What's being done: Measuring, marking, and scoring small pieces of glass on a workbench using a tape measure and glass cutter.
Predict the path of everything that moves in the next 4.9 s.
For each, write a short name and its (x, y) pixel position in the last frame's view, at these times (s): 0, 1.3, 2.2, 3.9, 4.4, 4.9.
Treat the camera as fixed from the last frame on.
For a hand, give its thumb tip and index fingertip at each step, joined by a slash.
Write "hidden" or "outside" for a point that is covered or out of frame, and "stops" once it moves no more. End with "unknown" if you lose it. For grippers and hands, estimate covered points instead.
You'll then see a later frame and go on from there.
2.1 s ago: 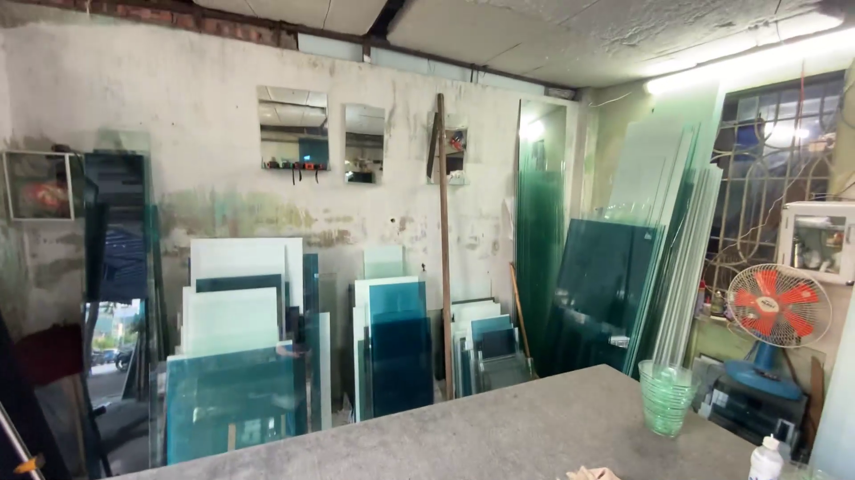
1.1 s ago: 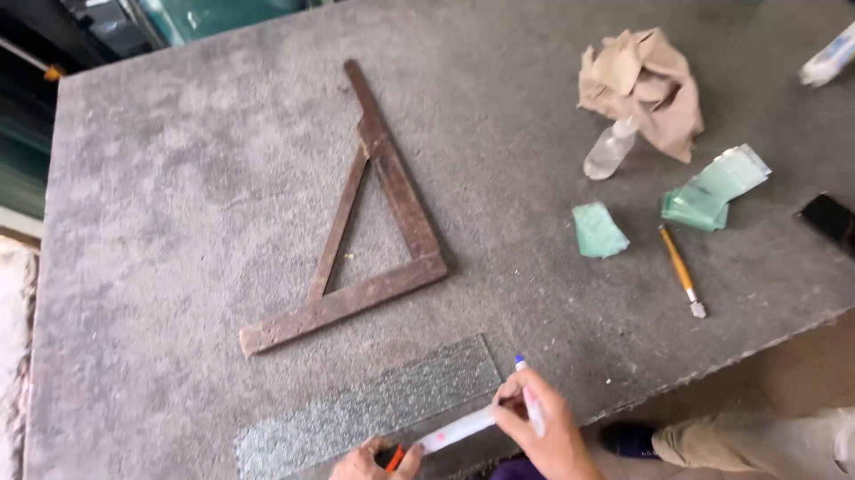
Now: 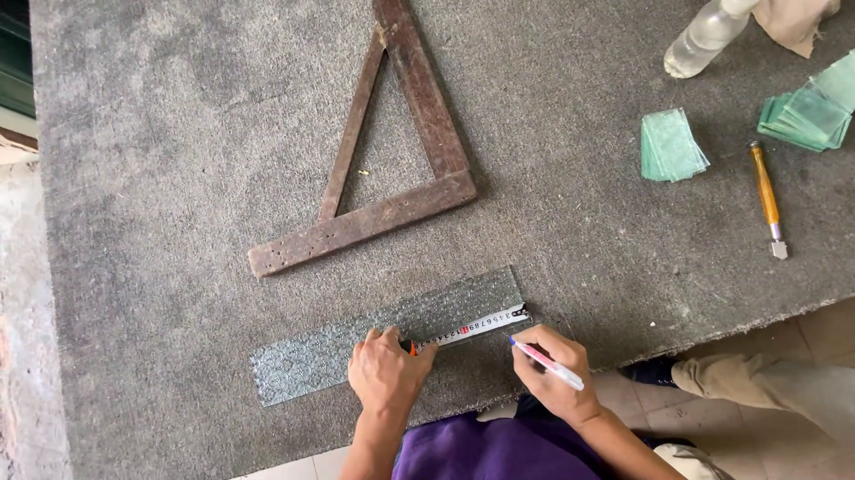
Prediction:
orange and black tape measure: (406, 348) (408, 348) (402, 316) hidden hidden (657, 271)
white marker pen with blue tip: (548, 363) (554, 363) (529, 323) (668, 238) (671, 232) (675, 227)
glass cutter with amber handle: (768, 199) (768, 199) (768, 199) (768, 199) (758, 223) (749, 244)
left hand: (436, 346)/(395, 332) (434, 344)/(397, 337) (425, 315)/(398, 314) unknown
right hand: (517, 345)/(516, 347) (520, 343)/(523, 343) (502, 308)/(504, 305) (644, 238)/(672, 275) unknown

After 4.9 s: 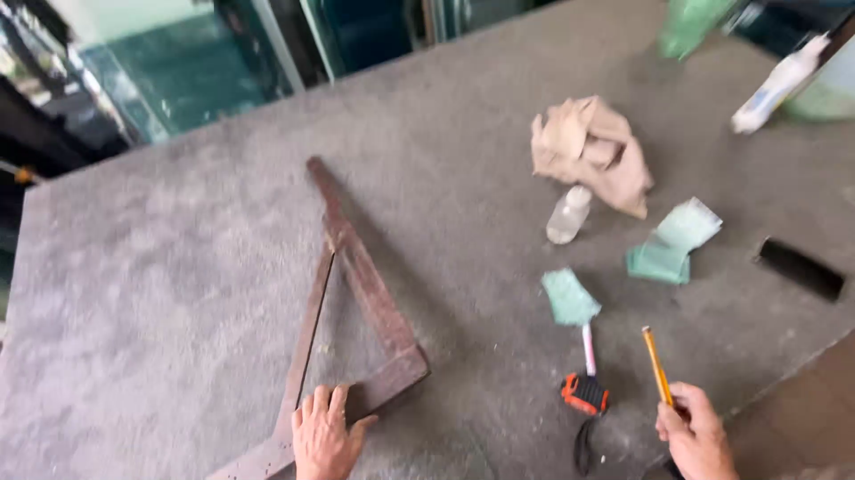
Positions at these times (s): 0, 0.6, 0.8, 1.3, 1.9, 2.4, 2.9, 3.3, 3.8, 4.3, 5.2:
wooden set square: (371, 296) (390, 445) (393, 451) (390, 441) (387, 443) (387, 439) (386, 439) (389, 439) (392, 437) (392, 439) (399, 432)
glass cutter with amber handle: (661, 380) outside outside outside outside outside outside outside outside outside outside
left hand: (374, 421)/(343, 388) outside outside outside outside outside outside outside outside outside outside
right hand: (663, 407)/(663, 393) outside outside outside outside outside outside outside outside outside outside

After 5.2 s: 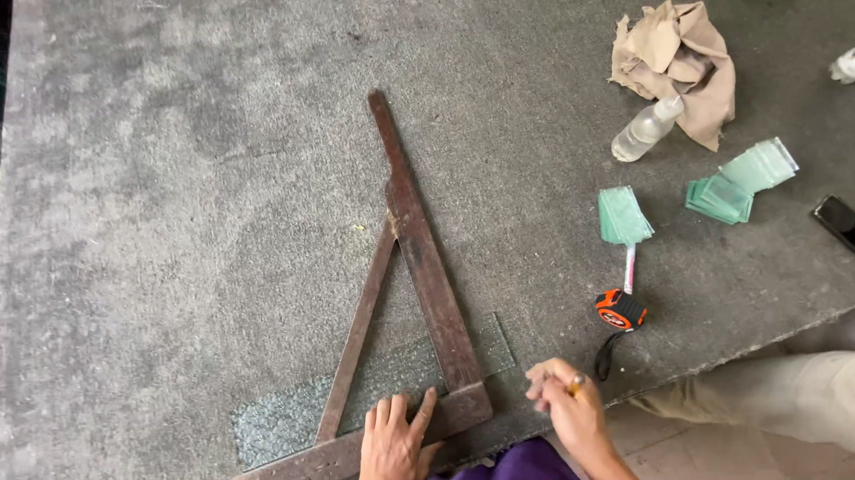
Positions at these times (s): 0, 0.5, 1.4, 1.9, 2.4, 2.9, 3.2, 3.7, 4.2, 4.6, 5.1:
wooden set square: (430, 293) (387, 156) (386, 165) stops
long patterned glass strip: (377, 381) (384, 388) (355, 387) (365, 391) stops
orange and black tape measure: (621, 309) (621, 309) (621, 309) (621, 309) (576, 318) (523, 397) (505, 414) (442, 478) (311, 456) (299, 443) (328, 432)
white marker pen with blue tip: (629, 269) (629, 269) (629, 269) (629, 269) (629, 269) (655, 312) (570, 362) (494, 450) (530, 367) (509, 362) (500, 361)
glass cutter with amber handle: (568, 388) (509, 342) (598, 332) (661, 221) (681, 233) (677, 253) stops
small patterned glass piece: hidden hidden (577, 314) (617, 218) (624, 216) stops
left hand: (439, 447)/(429, 388) (443, 332)/(405, 259) (433, 392)/(413, 339) (598, 372)/(552, 305) (595, 331)/(549, 305) (510, 388)/(508, 380) (488, 390)/(494, 379) (458, 478)/(450, 477) (337, 442)/(319, 441) (325, 435)/(304, 427) (354, 423)/(330, 417)
right hand: (539, 387)/(524, 386) (486, 363)/(505, 352) (569, 339)/(562, 352) (634, 224)/(641, 236) (645, 259)/(647, 266) (618, 321)/(631, 331) (532, 388)/(521, 365) (457, 479)/(476, 463) (494, 372)/(512, 366) (477, 369)/(494, 359) (471, 372)/(487, 360)

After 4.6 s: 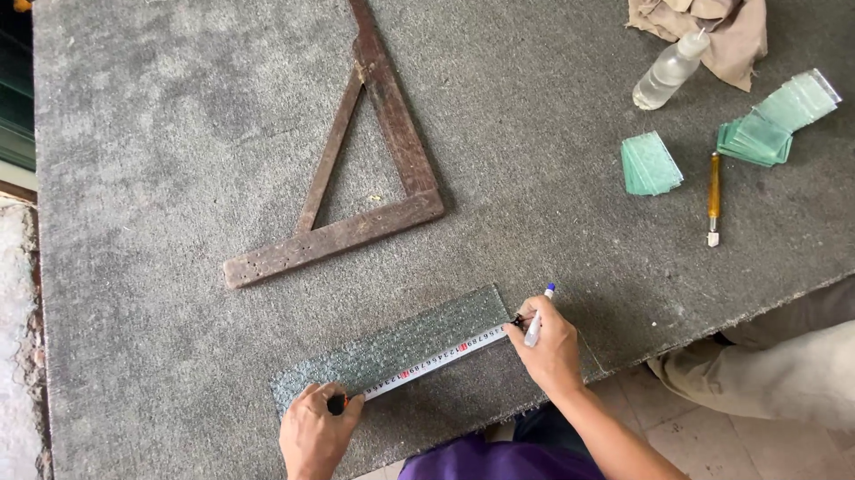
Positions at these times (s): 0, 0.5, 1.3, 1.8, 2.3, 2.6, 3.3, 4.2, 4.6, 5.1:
orange and black tape measure: (337, 403) (363, 392) (384, 380) (383, 381) (383, 381) (382, 378) (372, 342) (372, 343) (371, 342) (370, 362)
white marker pen with blue tip: (538, 316) (530, 316) (541, 356) (534, 354) (535, 353) (570, 357) (530, 324) (517, 319) (545, 319) (653, 280)
left hand: (361, 397)/(340, 392) (388, 385)/(364, 380) (406, 375)/(381, 367) (406, 375)/(382, 369) (406, 375)/(382, 369) (405, 372)/(383, 366) (393, 346)/(377, 347) (392, 346)/(376, 347) (391, 346)/(376, 349) (396, 339)/(370, 345)
right hand: (506, 329)/(523, 317) (500, 331)/(516, 318) (514, 352)/(508, 350) (505, 352)/(503, 346) (505, 352)/(505, 348) (536, 348)/(533, 346) (502, 321)/(502, 317) (494, 318)/(492, 315) (511, 317)/(508, 314) (625, 283)/(641, 316)

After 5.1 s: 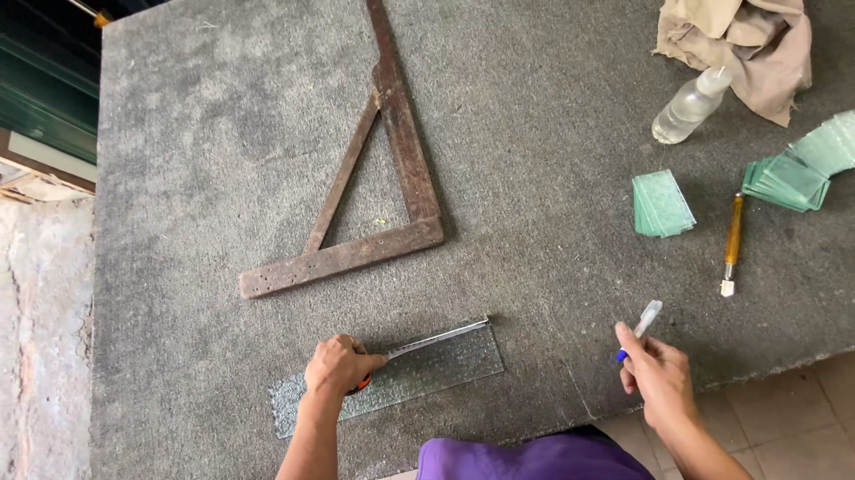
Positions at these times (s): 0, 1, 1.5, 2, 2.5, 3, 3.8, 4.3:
wooden set square: (407, 160) hidden hidden (426, 254) (442, 306) (443, 285) stops
orange and black tape measure: (358, 380) hidden hidden hidden (671, 360) (661, 327) stops
white marker pen with blue tip: (639, 331) hidden hidden hidden (732, 235) stops
glass cutter with amber handle: (732, 243) hidden hidden hidden (717, 355) (693, 334) (563, 410) (508, 354)
right hand: (620, 326)/(633, 363) (427, 270)/(422, 256) unknown

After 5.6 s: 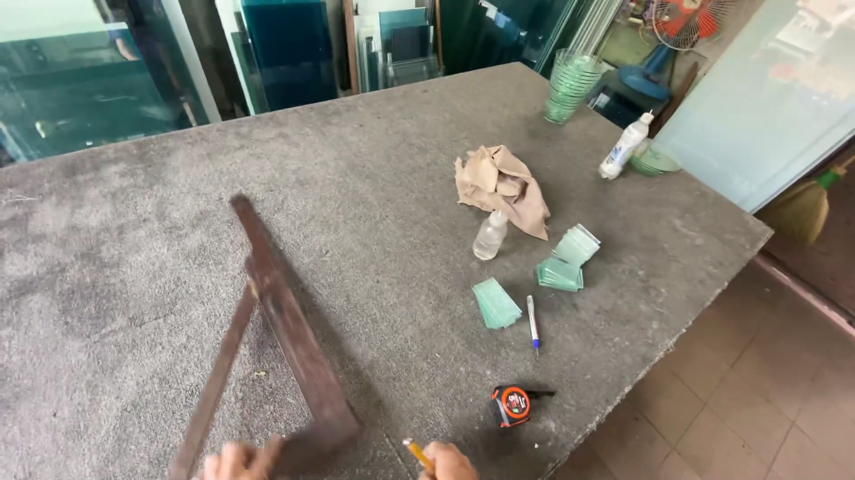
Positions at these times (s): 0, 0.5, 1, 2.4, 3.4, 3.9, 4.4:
wooden set square: (297, 344) (276, 309) stops
orange and black tape measure: (510, 405) (510, 405) (510, 405) (460, 447) outside outside outside
white marker pen with blue tip: (532, 323) (532, 323) (532, 323) (530, 330) outside (464, 476) outside
glass cutter with amber handle: (421, 457) (409, 455) outside (563, 321) stops
left hand: (301, 459)/(274, 428) outside outside (454, 440)/(437, 434) outside outside outside
right hand: (425, 470)/(422, 459) outside outside (526, 340)/(538, 355) outside (436, 473)/(438, 466) outside

